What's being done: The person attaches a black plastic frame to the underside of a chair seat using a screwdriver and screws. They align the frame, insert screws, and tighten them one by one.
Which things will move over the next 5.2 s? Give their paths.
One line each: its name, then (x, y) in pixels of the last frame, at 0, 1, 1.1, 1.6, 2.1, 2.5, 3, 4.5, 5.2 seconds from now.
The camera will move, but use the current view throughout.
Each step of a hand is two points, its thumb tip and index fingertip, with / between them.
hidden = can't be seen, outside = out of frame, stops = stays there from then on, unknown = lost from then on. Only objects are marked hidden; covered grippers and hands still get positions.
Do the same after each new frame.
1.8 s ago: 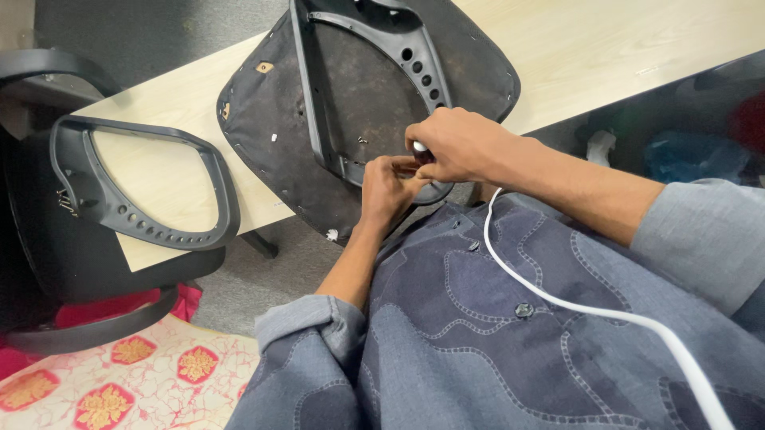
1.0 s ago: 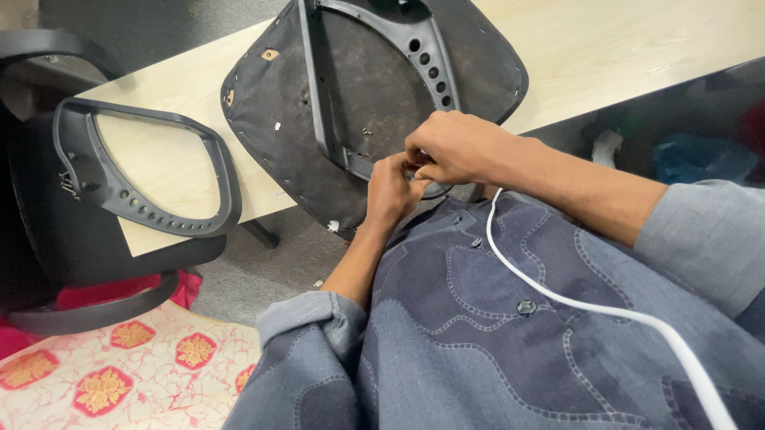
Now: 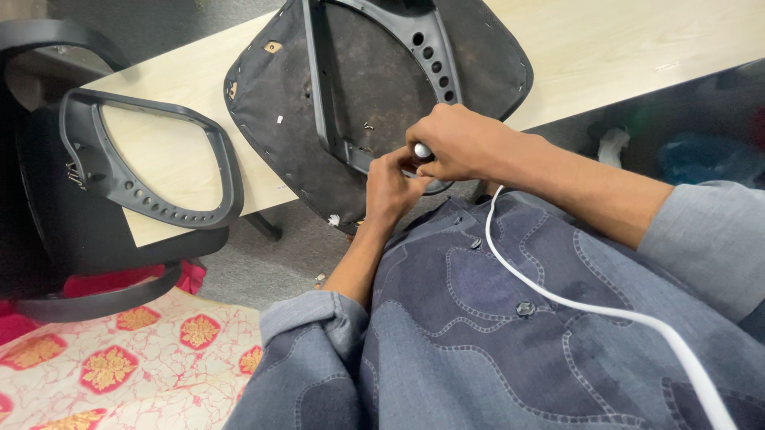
right hand: (422, 168)/(419, 152) (432, 172)/(421, 164) (437, 172)/(428, 167) (426, 164)/(420, 153) (428, 179)/(417, 159) (432, 170)/(415, 160) (426, 169)/(418, 157) (430, 174)/(415, 165) (422, 168)/(417, 156)

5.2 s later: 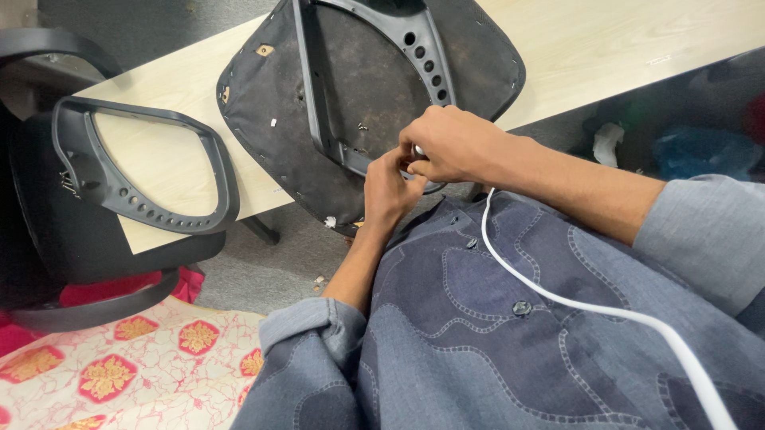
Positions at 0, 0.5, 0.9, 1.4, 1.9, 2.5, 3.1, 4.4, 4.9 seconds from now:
screwdriver with white-capped dark handle: (417, 153) (417, 154) (416, 160) (417, 158) (426, 151) (437, 148) (444, 156) (449, 152) (451, 156)
left hand: (421, 170)/(417, 156) (426, 169)/(422, 153) (433, 167)/(423, 156) (438, 166)/(428, 155) (433, 171)/(427, 152) (434, 205)/(424, 170) (433, 201)/(423, 168) (440, 194)/(427, 174) (440, 192)/(429, 167)
right hand: (416, 168)/(412, 155) (420, 168)/(411, 157) (423, 180)/(410, 161) (425, 173)/(416, 156) (425, 161)/(437, 149) (424, 155)/(437, 134) (453, 163)/(435, 150) (456, 159)/(443, 145) (437, 158)/(456, 147)

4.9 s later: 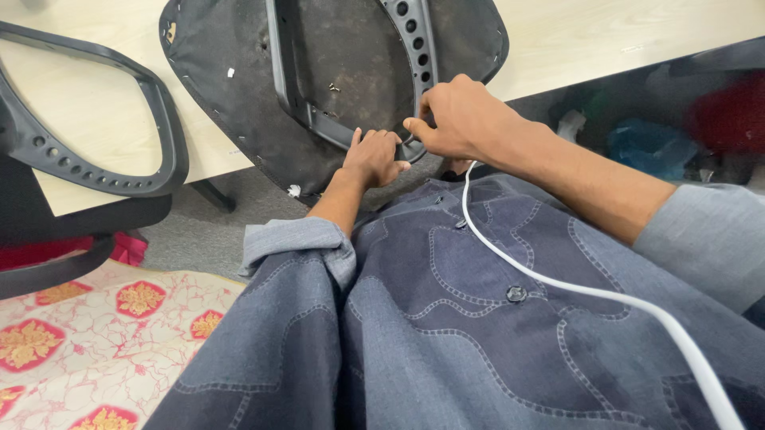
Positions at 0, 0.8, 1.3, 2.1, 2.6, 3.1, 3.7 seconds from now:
black plastic armrest frame with holes: (404, 12) (406, 26) (390, 35) (367, 33) stops
screwdriver with white-capped dark handle: (426, 124) (444, 122) (440, 112) (437, 121) (439, 113) (442, 118) (437, 123)
left hand: (408, 167)/(398, 140) (435, 162)/(419, 140) (437, 153)/(415, 140) (424, 148)/(403, 128) (418, 151)/(404, 126) stops
right hand: (412, 125)/(431, 116) (439, 118)/(447, 115) (430, 115)/(436, 103) (439, 131)/(429, 116) (430, 119)/(435, 104) (432, 130)/(439, 109) (442, 131)/(424, 108)

